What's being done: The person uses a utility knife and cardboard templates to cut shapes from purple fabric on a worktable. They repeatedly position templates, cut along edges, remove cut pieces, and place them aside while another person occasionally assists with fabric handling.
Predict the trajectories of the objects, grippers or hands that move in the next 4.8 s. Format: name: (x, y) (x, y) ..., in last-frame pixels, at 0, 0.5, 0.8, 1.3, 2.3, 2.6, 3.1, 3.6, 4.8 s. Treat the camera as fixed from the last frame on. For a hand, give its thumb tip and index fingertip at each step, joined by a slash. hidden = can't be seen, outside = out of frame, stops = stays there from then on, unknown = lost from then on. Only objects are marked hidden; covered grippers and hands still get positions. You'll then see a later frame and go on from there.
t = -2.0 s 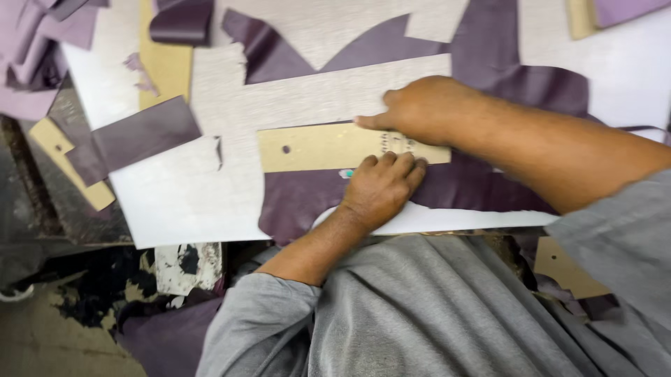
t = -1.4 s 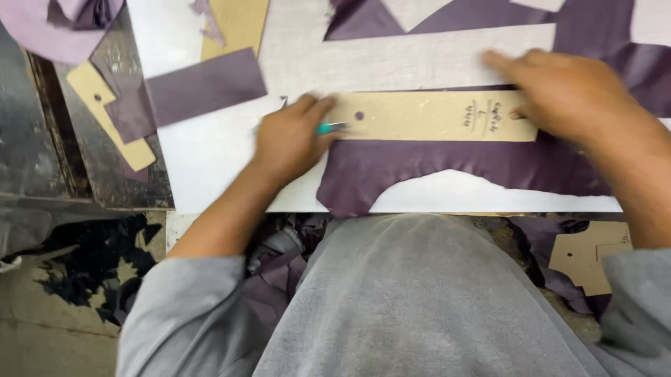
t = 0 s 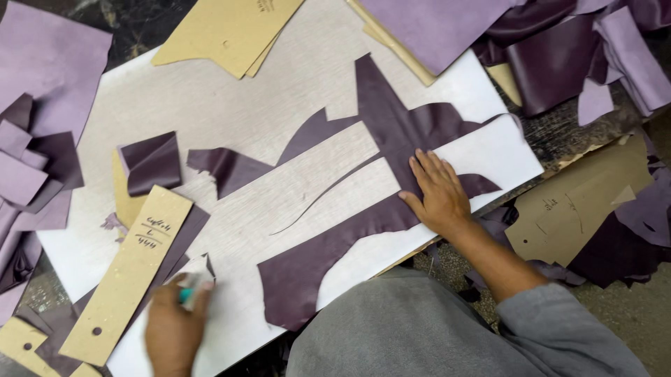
teal utility knife: (187, 295) (271, 286) (276, 275) (272, 260) (380, 190) (411, 170) (347, 169) (281, 168) hidden
branching dark purple leather remnant: (404, 168) (410, 158) (403, 147) (400, 144) (400, 152) (401, 142) (387, 128) (377, 121) (402, 161)
left hand: (211, 285)/(184, 279) (286, 278)/(263, 272) (287, 263)/(268, 264) (282, 249)/(263, 251) (373, 200)/(375, 172) (411, 179)/(420, 157) (350, 190)/(353, 174) (285, 176)/(276, 163) (360, 226)/(353, 206)
right hand: (401, 191)/(415, 155) (456, 208)/(454, 169) (427, 188)/(405, 149) (411, 112)/(402, 82) (430, 104)/(442, 103) (426, 110)/(439, 103) (430, 96)/(439, 98) (367, 120)/(364, 93) (392, 194)/(398, 180)

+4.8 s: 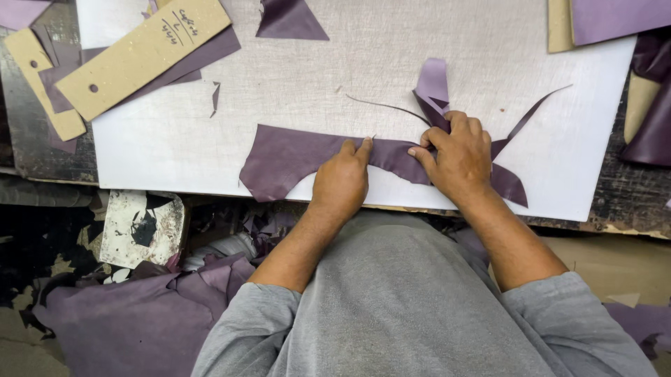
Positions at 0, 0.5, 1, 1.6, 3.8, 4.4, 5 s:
teal utility knife: hidden (244, 157) (185, 220) (72, 185) hidden (474, 130) (566, 150)
branching dark purple leather remnant: (446, 131) (413, 117) (295, 81) hidden hidden hidden hidden
small purple leather offcut: (299, 157) (299, 152) (231, 188) (75, 171) hidden hidden hidden
left hand: (359, 162)/(366, 139) (270, 169)/(253, 153) (197, 212)/(188, 213) (87, 176)/(71, 168) (361, 91)/(356, 76) (503, 122)/(508, 88) (566, 149)/(588, 138)
right hand: (411, 154)/(426, 144) (405, 107)/(417, 103) (284, 43)/(285, 29) (203, 179)/(192, 151) outside outside outside

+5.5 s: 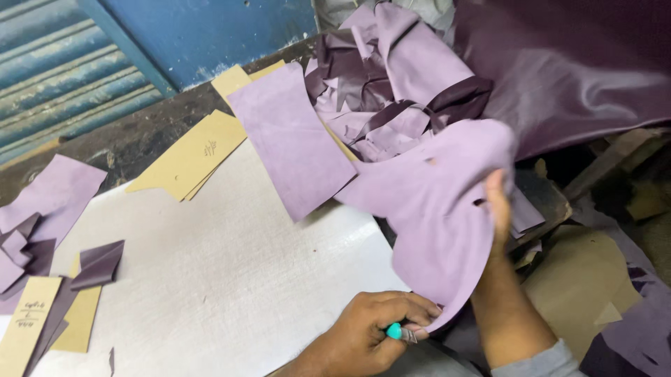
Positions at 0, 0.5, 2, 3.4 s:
teal utility knife: (395, 331) (334, 348) (161, 300) outside
purple leather piece with holes and thin tail: (446, 209) (524, 267) (241, 315) (242, 300)
left hand: (414, 330)/(425, 327) (364, 340)/(368, 341) (163, 295)/(159, 295) outside

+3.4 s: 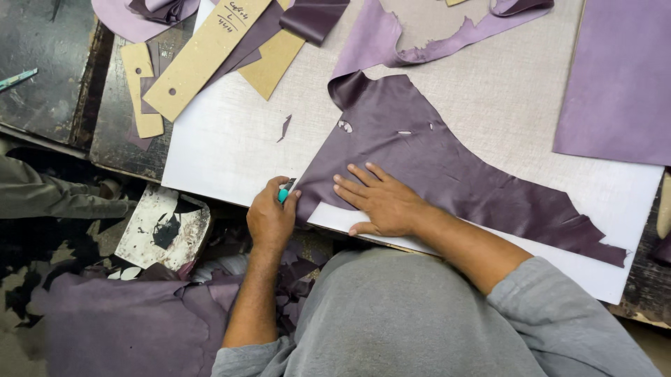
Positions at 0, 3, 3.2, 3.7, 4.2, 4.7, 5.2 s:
teal utility knife: (283, 194) (70, 131) (257, 147) (388, 206) (382, 204) (378, 196) (484, 160)
short cardboard template: (138, 90) (112, 108) (335, 140) (465, 207) (458, 206) (472, 206) (485, 218)
left hand: (298, 192)/(285, 181) (86, 87)/(68, 97) (287, 152)/(285, 144) (398, 206)/(409, 187) (389, 199)/(398, 181) (394, 201)/(398, 179) (486, 219)/(499, 223)
right hand: (351, 229)/(340, 181) (581, 240)/(628, 242) (542, 243)/(584, 238) (481, 243)/(483, 234) (489, 245)/(488, 237) (412, 246)/(429, 217) (410, 247)/(427, 217)

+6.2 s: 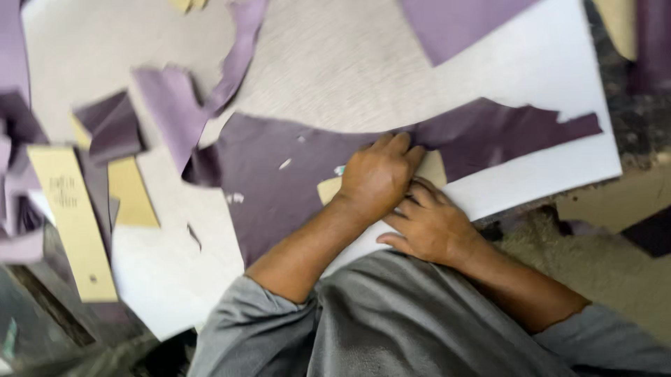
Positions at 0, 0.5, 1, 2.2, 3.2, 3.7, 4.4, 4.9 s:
teal utility knife: (342, 171) hidden hidden (307, 152) (343, 154) (78, 300) (189, 145) (193, 97)
short cardboard template: (386, 180) (384, 179) (384, 174) (398, 139) (419, 155) (61, 281) (87, 296) (87, 296)
purple leather piece with holes and thin tail: (299, 168) (299, 168) (299, 168) (299, 168) (299, 168) (291, 169) (297, 180) (362, 182)
left hand: (407, 168)/(413, 154) (303, 203)/(306, 187) (338, 237)/(331, 226) (365, 149)/(364, 138) (395, 174)/(400, 166) (85, 277)/(71, 282) (204, 134)/(164, 106) (188, 97)/(182, 92)
right hand: (381, 242)/(382, 211) (374, 242)/(364, 199) (386, 201)/(363, 184) (408, 85)/(432, 75) (393, 75)/(421, 53) (406, 105)/(427, 76) (435, 144)/(457, 148) (484, 179)/(497, 151)

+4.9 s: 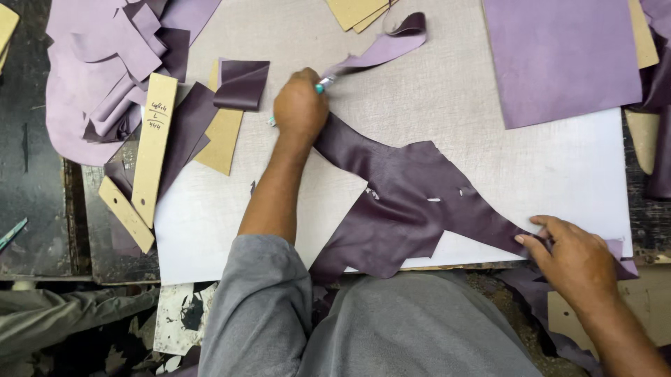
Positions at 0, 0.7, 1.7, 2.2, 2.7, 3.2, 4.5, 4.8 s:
teal utility knife: (319, 88) (270, 239) (124, 237) (96, 251) (327, 187) (290, 215) (300, 221) (294, 222)
short cardboard template: (126, 214) (126, 214) (114, 208) (115, 225) (368, 200) (355, 200) (345, 197) (347, 202)
purple leather piece with holes and thin tail: (419, 204) (469, 204) (442, 197) (468, 203) stops
left hand: (316, 86)/(313, 81) (278, 228)/(264, 217) (138, 215)/(121, 225) (121, 225)/(109, 230) (323, 186)/(331, 172) (301, 208)/(294, 209) (309, 209)/(306, 193) (305, 214)/(296, 191)
right hand: (518, 243)/(534, 225) (569, 188)/(577, 164) (386, 223)/(387, 173) (408, 265)/(412, 216) (394, 232)/(393, 202) (364, 223)/(354, 207) (371, 217)/(365, 198) (388, 225)/(389, 206)

